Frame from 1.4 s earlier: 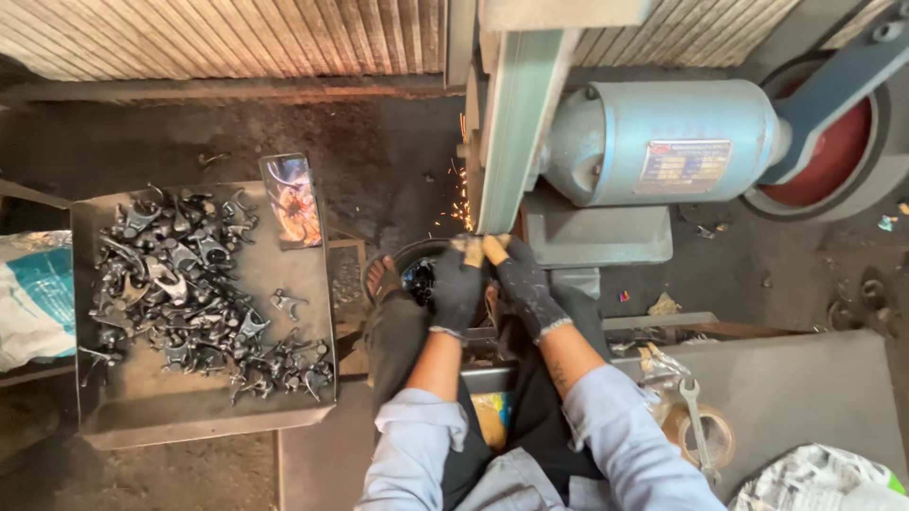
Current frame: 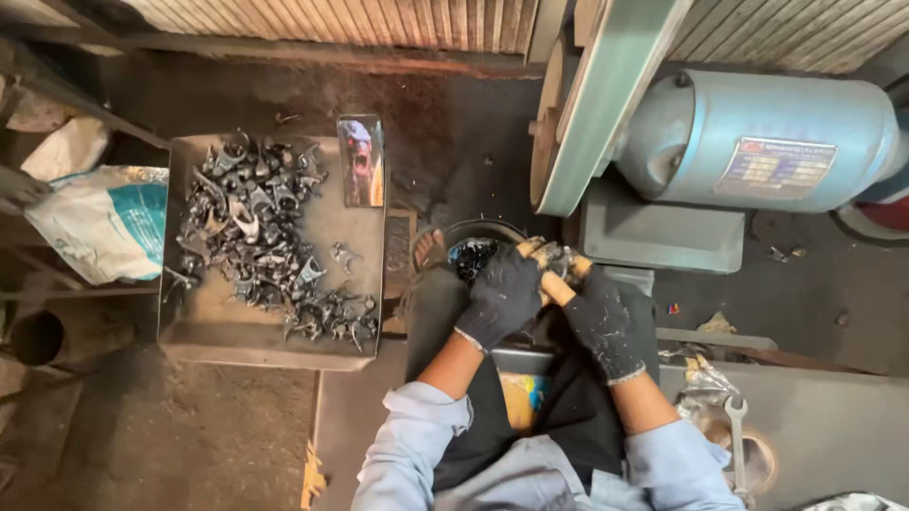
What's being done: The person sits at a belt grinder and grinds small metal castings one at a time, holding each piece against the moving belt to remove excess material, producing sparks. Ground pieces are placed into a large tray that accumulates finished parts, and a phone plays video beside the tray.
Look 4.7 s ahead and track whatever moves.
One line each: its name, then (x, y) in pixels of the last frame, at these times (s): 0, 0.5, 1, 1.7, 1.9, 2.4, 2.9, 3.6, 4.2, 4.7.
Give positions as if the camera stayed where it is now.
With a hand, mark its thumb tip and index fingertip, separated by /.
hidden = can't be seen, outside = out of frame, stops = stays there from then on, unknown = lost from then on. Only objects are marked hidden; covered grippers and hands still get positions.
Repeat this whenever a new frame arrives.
small forked metal casting: (558, 261) (558, 239) (561, 246) (567, 239) (566, 224) hidden hidden hidden hidden hidden
small forked metal casting: (344, 257) (344, 257) (344, 257) (344, 257) (344, 257) hidden hidden (558, 226) (555, 251) (554, 230)
left hand: (556, 289)/(549, 245) (552, 249)/(573, 248) (561, 282)/(569, 260) (562, 252)/(570, 255) (581, 234)/(587, 243) (353, 254)/(355, 239) (537, 288)/(522, 281) (551, 228)/(555, 225) (559, 269)/(550, 251) (548, 240)/(544, 233)
right hand: (550, 279)/(549, 261) (546, 271)/(547, 245) (550, 249)/(540, 245) (554, 249)/(547, 237) (578, 221)/(568, 209) (496, 312)/(492, 291) (548, 266)/(530, 272) (568, 234)/(560, 236) (572, 251)/(577, 234) (554, 226)/(557, 233)

